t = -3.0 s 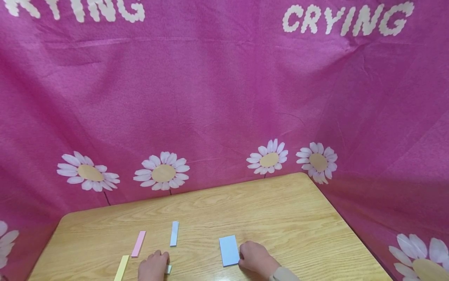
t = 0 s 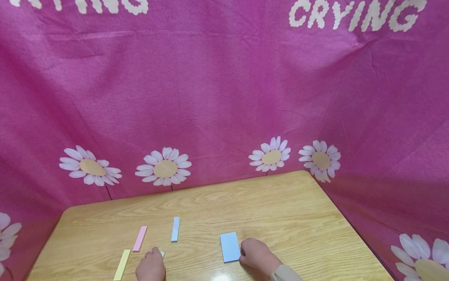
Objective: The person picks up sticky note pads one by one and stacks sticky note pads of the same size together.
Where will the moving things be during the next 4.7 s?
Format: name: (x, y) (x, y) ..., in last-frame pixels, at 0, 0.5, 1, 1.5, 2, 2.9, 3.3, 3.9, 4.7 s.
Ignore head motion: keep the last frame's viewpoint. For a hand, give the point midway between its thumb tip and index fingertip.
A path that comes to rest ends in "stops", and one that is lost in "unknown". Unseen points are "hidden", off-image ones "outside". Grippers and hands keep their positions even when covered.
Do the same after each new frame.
narrow green sticky note pad: hidden (162, 255) (162, 254) (161, 252) (166, 248) (179, 242) (184, 241) (192, 238) (199, 238)

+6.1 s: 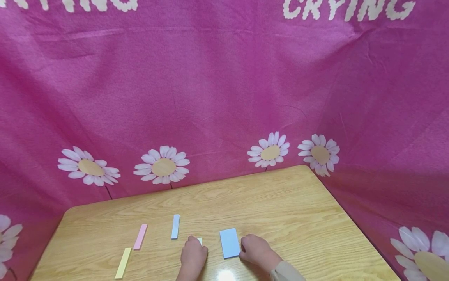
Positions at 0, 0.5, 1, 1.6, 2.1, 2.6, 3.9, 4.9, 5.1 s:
narrow green sticky note pad: (200, 243) (200, 252) stops
left hand: (202, 242) (196, 237) (190, 235) (184, 229) (182, 226) stops

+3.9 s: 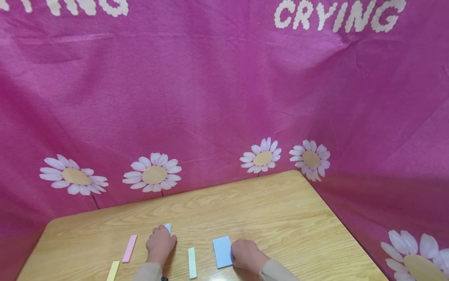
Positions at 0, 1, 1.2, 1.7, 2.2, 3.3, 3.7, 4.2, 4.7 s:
narrow light blue sticky note pad: (168, 229) (170, 229) (171, 229) (174, 230) (174, 231) (177, 233) (177, 235) stops

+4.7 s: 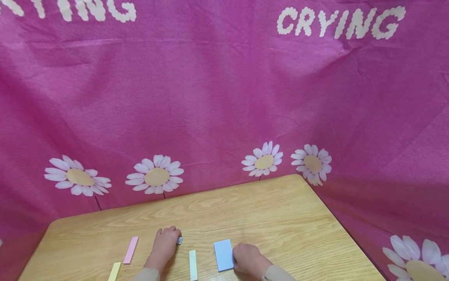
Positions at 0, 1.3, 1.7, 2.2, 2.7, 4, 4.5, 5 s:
narrow light blue sticky note pad: (180, 240) hidden hidden (168, 232) (167, 232) (167, 234) (169, 235) (173, 237)
left hand: (182, 234) (175, 235) (174, 235) (171, 236) (170, 238) (170, 239) (172, 239) (175, 240)

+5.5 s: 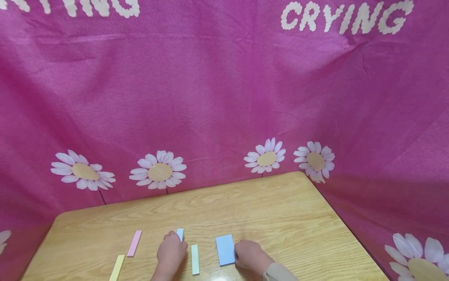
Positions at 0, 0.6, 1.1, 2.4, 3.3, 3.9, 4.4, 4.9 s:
narrow light blue sticky note pad: (180, 235) (186, 241) (190, 243) (195, 252) (195, 253) (195, 258) stops
left hand: (182, 238) (188, 244) (192, 245) (197, 252) (196, 249) (169, 244) (155, 243) (136, 251)

